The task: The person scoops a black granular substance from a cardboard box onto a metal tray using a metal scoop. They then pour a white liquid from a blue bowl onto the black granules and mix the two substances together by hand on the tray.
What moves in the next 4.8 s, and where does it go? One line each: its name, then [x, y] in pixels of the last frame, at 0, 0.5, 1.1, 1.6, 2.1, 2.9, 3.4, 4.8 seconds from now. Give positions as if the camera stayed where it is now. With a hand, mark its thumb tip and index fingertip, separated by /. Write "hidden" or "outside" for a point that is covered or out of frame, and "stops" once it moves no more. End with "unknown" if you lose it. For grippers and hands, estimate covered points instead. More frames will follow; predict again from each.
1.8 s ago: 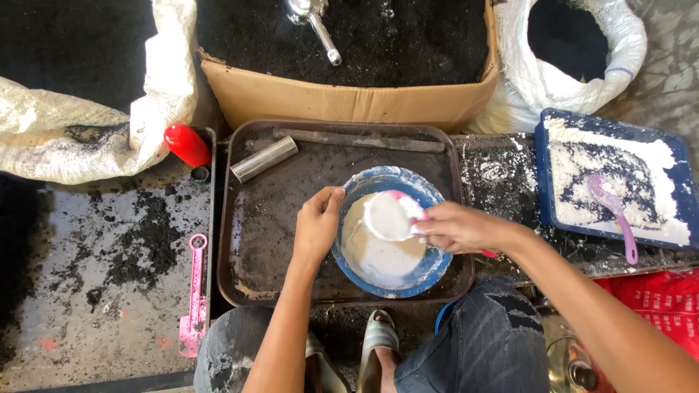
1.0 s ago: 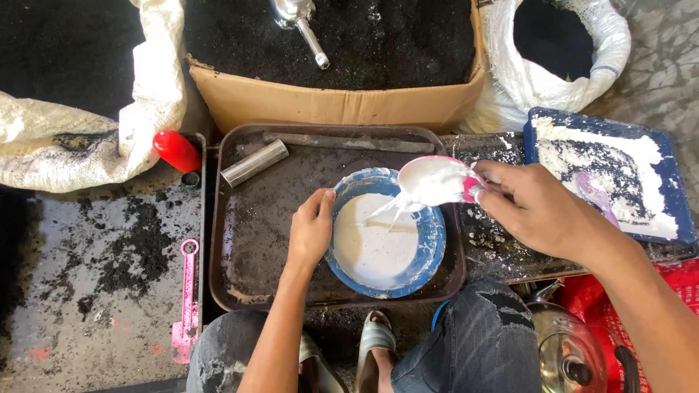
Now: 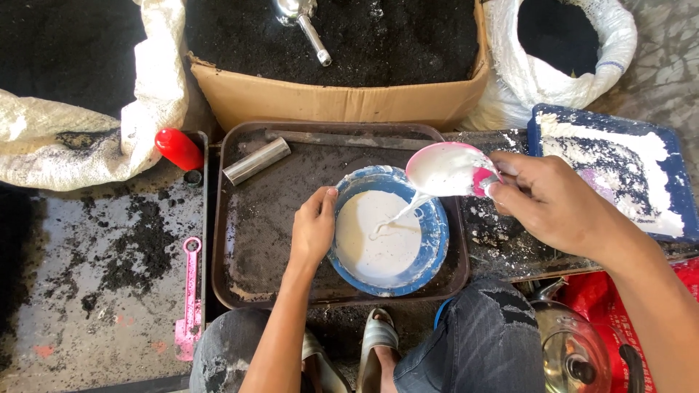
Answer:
blue bowl: [387, 230] [387, 230] [385, 231] [383, 230] [428, 201] [503, 186] [505, 180] [505, 180]
pink plastic ladle: [459, 172] [407, 212] [527, 209] stops
metal scoop: [301, 16] [301, 16] [301, 16] [301, 16] [301, 16] [301, 16] [301, 16] outside
left hand: [331, 191]/[341, 209] [332, 189]/[335, 186] [332, 191]/[334, 204] [335, 224]/[333, 234] [391, 238]/[391, 211] [361, 274]/[362, 257] [338, 231]/[345, 224] [343, 211]/[352, 214]
right hand: [488, 188]/[480, 197] [433, 232]/[417, 206] [464, 234]/[477, 239] [448, 228]/[443, 238] [495, 226]/[486, 232] [569, 234]/[554, 232] [582, 224]/[579, 231] [362, 3]/[367, 27]

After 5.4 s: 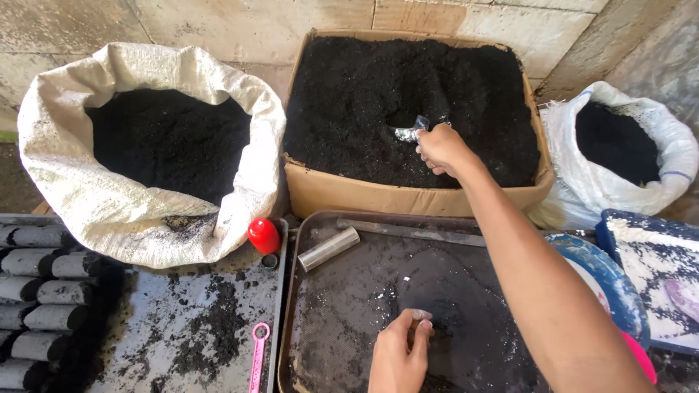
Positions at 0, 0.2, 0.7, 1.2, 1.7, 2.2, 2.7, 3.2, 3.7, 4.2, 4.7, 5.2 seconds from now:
metal scoop: [413, 129] [409, 126] [439, 115] [488, 166] [481, 295] [490, 310] [493, 280] [517, 124] [459, 102] [460, 104] [508, 190] [465, 285]
left hand: [425, 323]/[432, 323] [424, 323]/[431, 325] [424, 321]/[430, 321] [392, 307]/[407, 313] [355, 307]/[366, 299] [346, 311]/[357, 300] [344, 308]/[355, 299] [345, 304]/[360, 298] [351, 302]/[368, 298] [348, 299]/[369, 296] [331, 306]/[345, 296] [331, 305]/[338, 295]
right hand: [421, 129]/[419, 151] [416, 128]/[415, 148] [453, 129]/[448, 149] [515, 194]/[507, 212] [518, 331]/[520, 333] [532, 354]/[536, 336] [540, 319]/[534, 303] [539, 134]/[551, 144] [465, 108]/[466, 123] [472, 112]/[467, 131] [542, 214]/[531, 233] [501, 316]/[500, 303]

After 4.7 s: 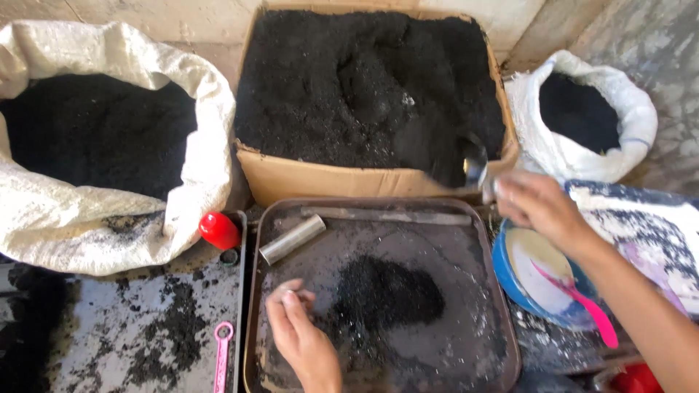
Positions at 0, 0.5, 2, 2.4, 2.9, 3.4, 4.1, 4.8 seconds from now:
metal scoop: [466, 164] [426, 263] [432, 62] [449, 73] [453, 257] [434, 263] [392, 88] [411, 109]
left hand: [286, 298]/[302, 287] [285, 297]/[294, 286] [344, 288]/[328, 270] [340, 281]/[325, 265] [337, 286]/[334, 267] [352, 289]/[334, 268] [352, 287]/[335, 267] [404, 316]/[378, 276]
right hand: [500, 187]/[491, 206] [464, 292]/[463, 279] [442, 76]/[439, 90] [471, 97]/[459, 107] [496, 278]/[482, 256] [482, 286]/[469, 265] [443, 113]/[421, 87] [503, 266]/[489, 250]

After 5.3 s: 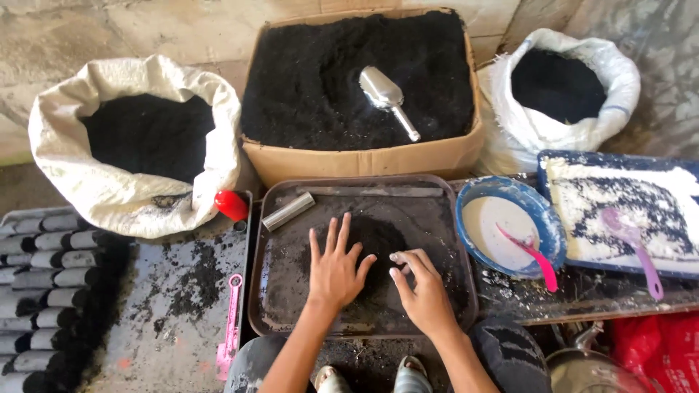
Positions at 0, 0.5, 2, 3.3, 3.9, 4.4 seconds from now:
blue bowl: [510, 227] [510, 227] [510, 227] [461, 226] [342, 216] [343, 177]
pink plastic ladle: [530, 251] [530, 251] [530, 251] [530, 251] [373, 217] [366, 166]
left hand: [375, 257]/[361, 249] [378, 256]/[364, 251] [378, 254]/[364, 258] [356, 269]/[353, 240] [309, 236]/[297, 225] [306, 204]/[304, 196]
right hand: [393, 268]/[390, 257] [402, 264]/[399, 254] [394, 266]/[391, 259] [468, 284]/[493, 256] [378, 247]/[399, 236] [362, 189]/[369, 186]

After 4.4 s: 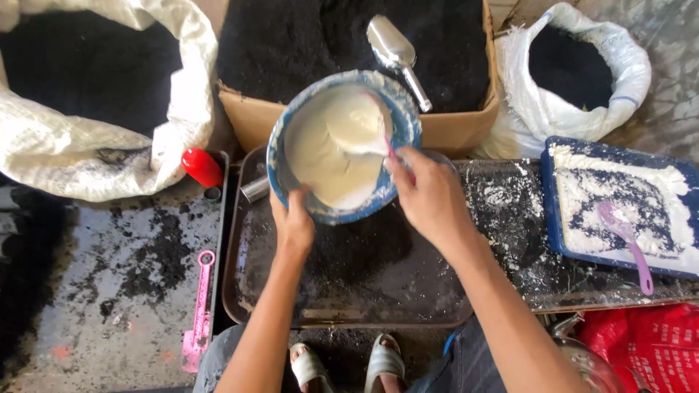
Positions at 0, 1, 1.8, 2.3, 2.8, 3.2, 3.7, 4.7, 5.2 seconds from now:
blue bowl: [343, 147] [349, 146] [351, 147] [351, 154] [411, 171] [377, 138] [459, 189] [410, 219] [419, 211]
pink plastic ladle: [377, 136] [378, 134] [376, 135] [470, 229] stops
left hand: [305, 178]/[301, 168] [304, 178]/[280, 134] [303, 180]/[276, 136] [313, 176]/[282, 154] [343, 173]/[368, 172] [301, 111]/[338, 118] [319, 193]/[305, 175] [345, 192]/[347, 179] [344, 194]/[342, 171]
right hand: [382, 166]/[385, 162] [389, 165]/[395, 160] [391, 165]/[395, 162] [456, 168]/[450, 156] [509, 183]/[486, 183] [474, 126]/[459, 106] [518, 195]/[524, 184] [475, 238]/[467, 248] [479, 235]/[470, 242]

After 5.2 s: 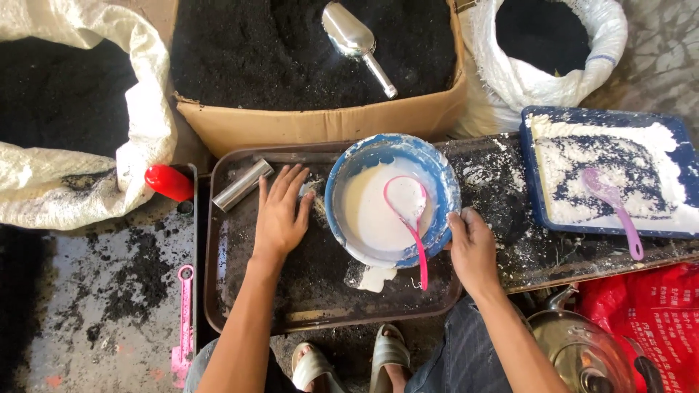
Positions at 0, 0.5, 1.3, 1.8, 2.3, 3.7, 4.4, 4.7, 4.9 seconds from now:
blue bowl: [392, 201] [388, 199] [394, 205] [407, 183] [392, 196] [492, 186] stops
left hand: [313, 193]/[308, 170] [321, 197]/[306, 170] [329, 202]/[327, 181] [329, 199]/[326, 177] [324, 200]/[305, 170] [328, 195]/[324, 188] [311, 190]/[299, 170] [308, 189]/[303, 175] [306, 188]/[302, 179]
right hand: [455, 219]/[448, 227] [453, 219]/[446, 229] [457, 222]/[452, 229] [472, 208]/[459, 213] [450, 222]/[444, 229] [545, 224]/[534, 228] [390, 221]/[384, 212] [350, 228]/[356, 198] [345, 234]/[352, 202]

